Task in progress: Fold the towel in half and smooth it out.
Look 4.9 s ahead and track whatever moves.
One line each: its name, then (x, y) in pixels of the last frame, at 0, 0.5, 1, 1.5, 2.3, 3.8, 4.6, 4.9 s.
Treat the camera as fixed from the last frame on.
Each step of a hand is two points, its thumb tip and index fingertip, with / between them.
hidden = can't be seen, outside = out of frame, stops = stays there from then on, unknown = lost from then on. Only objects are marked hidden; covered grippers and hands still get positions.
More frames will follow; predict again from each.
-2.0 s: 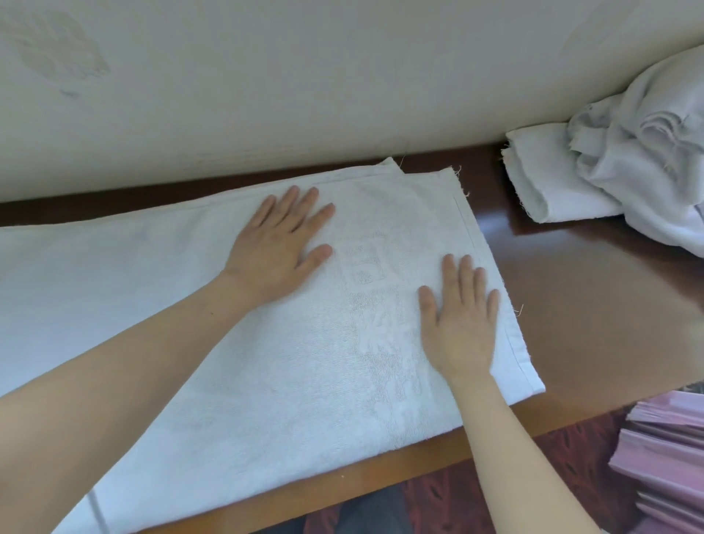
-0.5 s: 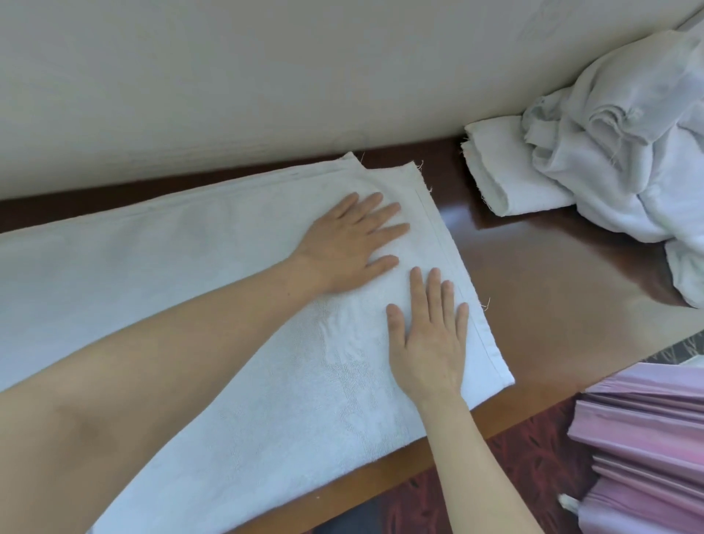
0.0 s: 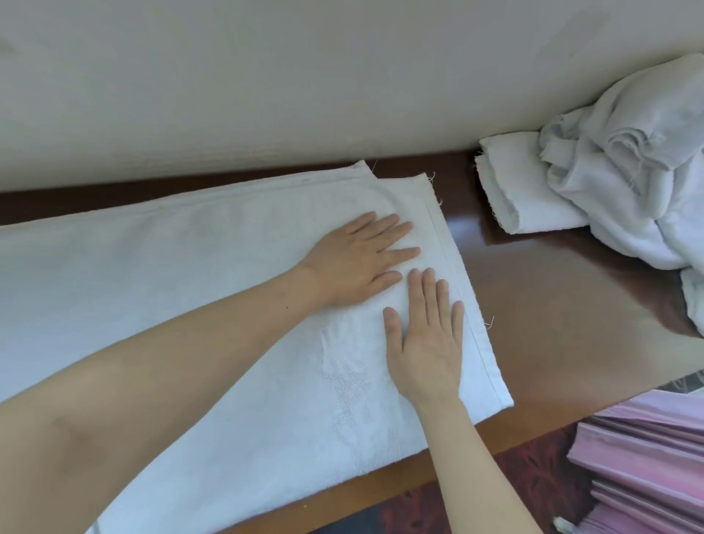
white towel with embossed logo: (204, 281) (204, 281) (204, 281) (204, 281) (204, 281) (204, 281) (178, 374) (169, 382)
left hand: (399, 269)/(416, 241) (353, 250)/(345, 203) (376, 236)/(368, 192) (384, 234)/(372, 190) (266, 262)/(251, 218) outside outside outside
right hand: (394, 308)/(421, 271) (380, 285)/(403, 244) (425, 289)/(447, 250) (417, 290)/(437, 251) (389, 301)/(407, 254) outside/(19, 376) (14, 429)/(21, 360) outside

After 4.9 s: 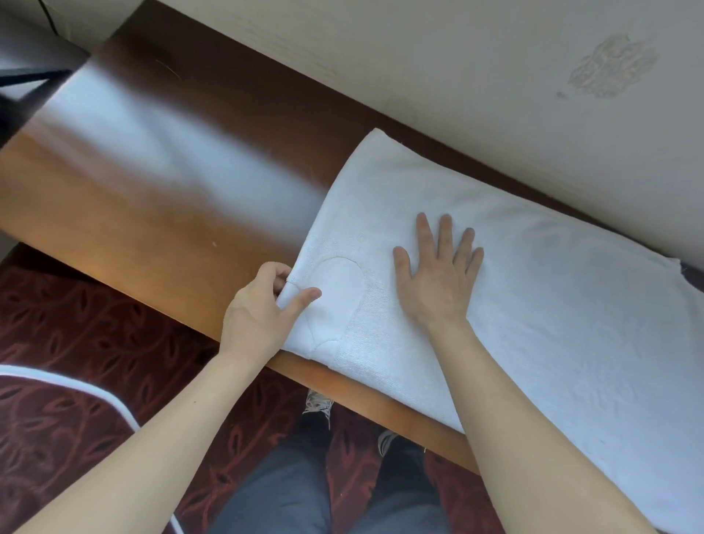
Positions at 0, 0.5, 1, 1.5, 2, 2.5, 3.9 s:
white towel with embossed logo: (517, 319) (506, 268) (498, 296) (505, 304) (492, 306) (538, 323) (580, 353)
left hand: (316, 288)/(290, 276) (313, 307)/(289, 273) (307, 307)/(278, 286) (296, 279)/(278, 270) (347, 229)/(321, 256) (445, 267)/(410, 247) (632, 429)/(571, 383)
right hand: (401, 248)/(424, 216) (393, 181)/(411, 153) (352, 196)/(372, 164) (355, 194)/(377, 161) (367, 239)/(390, 208) (462, 201)/(480, 171) (632, 267)/(665, 225)

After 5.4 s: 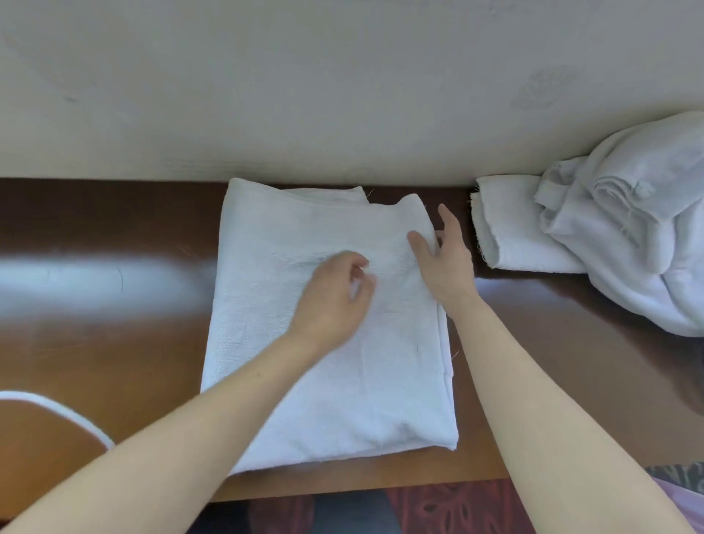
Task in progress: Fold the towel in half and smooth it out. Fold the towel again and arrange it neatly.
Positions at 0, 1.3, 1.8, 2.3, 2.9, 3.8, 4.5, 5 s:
white towel with embossed logo: (357, 347) (325, 317) stops
left hand: (369, 275)/(363, 265) (254, 206)/(231, 220) (267, 202)/(224, 211) (265, 206)/(237, 216) (262, 210)/(234, 176) (301, 384)/(304, 325) (318, 468)/(321, 383) (299, 465)/(307, 404)
right hand: (416, 231)/(444, 203) (420, 226)/(422, 199) (332, 236)/(343, 206) (349, 230)/(368, 200) (355, 225)/(367, 195) (347, 336)/(382, 306) (352, 387)/(372, 344) (331, 455)/(342, 393)

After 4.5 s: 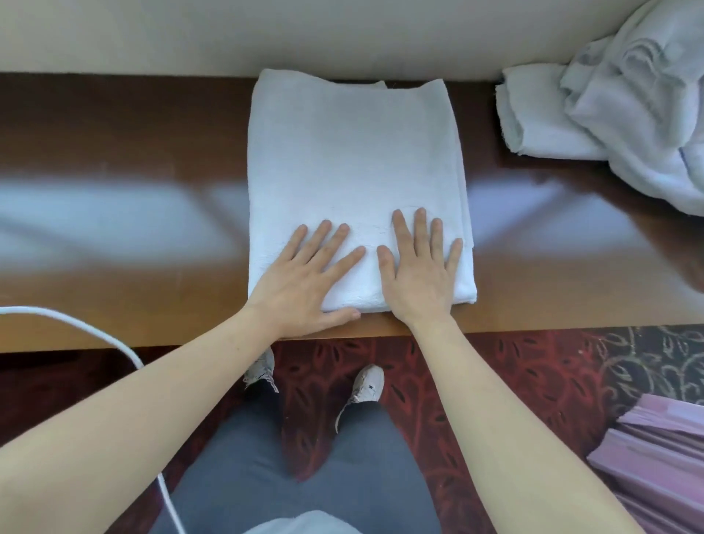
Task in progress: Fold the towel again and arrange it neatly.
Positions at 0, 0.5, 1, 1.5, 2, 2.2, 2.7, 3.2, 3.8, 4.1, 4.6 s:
white towel with embossed logo: (357, 189) (357, 189) (358, 183) (359, 160) (355, 138) (361, 138) (367, 129) (357, 125) (360, 121) (352, 120) (350, 125)
left hand: (357, 312)/(357, 245) (340, 314)/(345, 262) (332, 277)/(335, 259) (356, 245)/(322, 199) (331, 172)/(308, 128) (320, 105)/(296, 105) (279, 56)/(281, 95) (270, 7)/(275, 65) (291, 51)/(278, 75) (271, 54)/(273, 98) (270, 74)/(260, 108)
right hand: (385, 249)/(402, 215) (369, 299)/(377, 250) (384, 284)/(379, 252) (386, 190)/(392, 191) (381, 125)/(393, 143) (386, 119)/(405, 132) (432, 111)/(434, 104) (405, 62)/(408, 62) (419, 63)/(425, 67) (416, 61)/(424, 65) (411, 65)/(431, 72)

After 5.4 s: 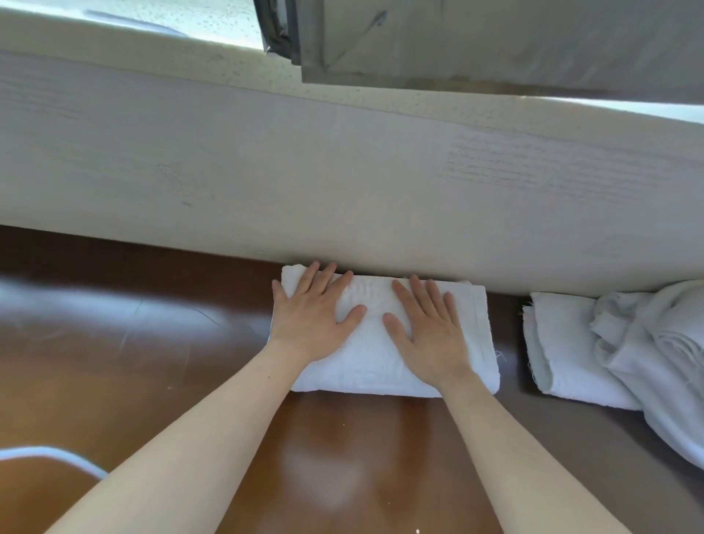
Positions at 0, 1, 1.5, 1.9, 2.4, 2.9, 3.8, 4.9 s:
white towel with embossed logo: (376, 334) (309, 365) (201, 367) (100, 409) (13, 428) (9, 424) outside outside
left hand: (362, 303)/(348, 269) (285, 324)/(263, 316) (137, 371)/(127, 379) (69, 426)/(52, 446) outside outside outside outside
right hand: (391, 316)/(398, 281) (348, 335)/(366, 301) (215, 356)/(247, 311) (81, 379)/(93, 319) outside (61, 367)/(110, 390) outside outside

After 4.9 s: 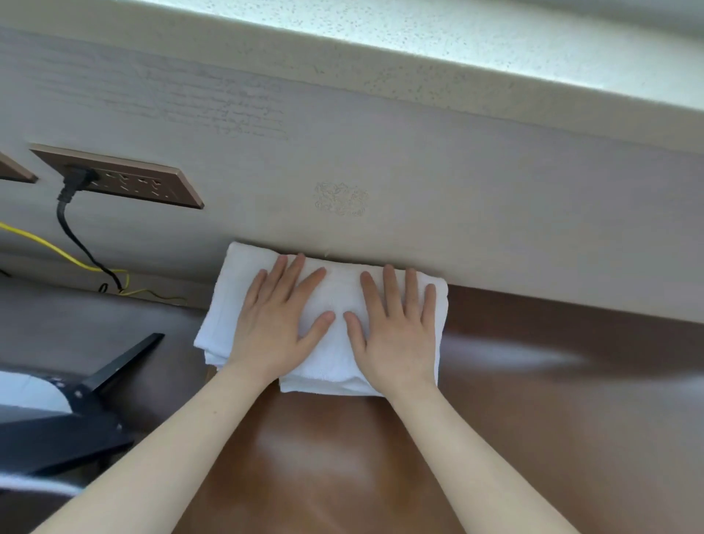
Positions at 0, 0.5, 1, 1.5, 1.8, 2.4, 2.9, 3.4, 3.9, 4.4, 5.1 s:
white towel with embossed logo: (330, 323) (330, 323) (330, 323) (330, 323) (330, 323) (330, 323) (330, 323) (330, 323) (337, 321) (332, 320) (336, 395)
left hand: (329, 311)/(316, 268) (339, 302)/(321, 256) (319, 301)/(292, 255) (305, 299)/(279, 255) (350, 329)/(341, 280) (337, 372)/(336, 308) (295, 354)/(336, 307) (279, 282)/(244, 249) (257, 246)/(244, 279) (232, 255)/(232, 264) (239, 398)/(185, 345)
right hand: (353, 310)/(372, 277) (367, 301)/(374, 269) (384, 310)/(427, 272) (389, 316)/(411, 276) (371, 326)/(383, 282) (381, 322)/(393, 284) (386, 324)/(395, 290) (422, 288)/(449, 263) (434, 265)/(439, 284) (437, 280)/(434, 274) (449, 404)/(460, 342)

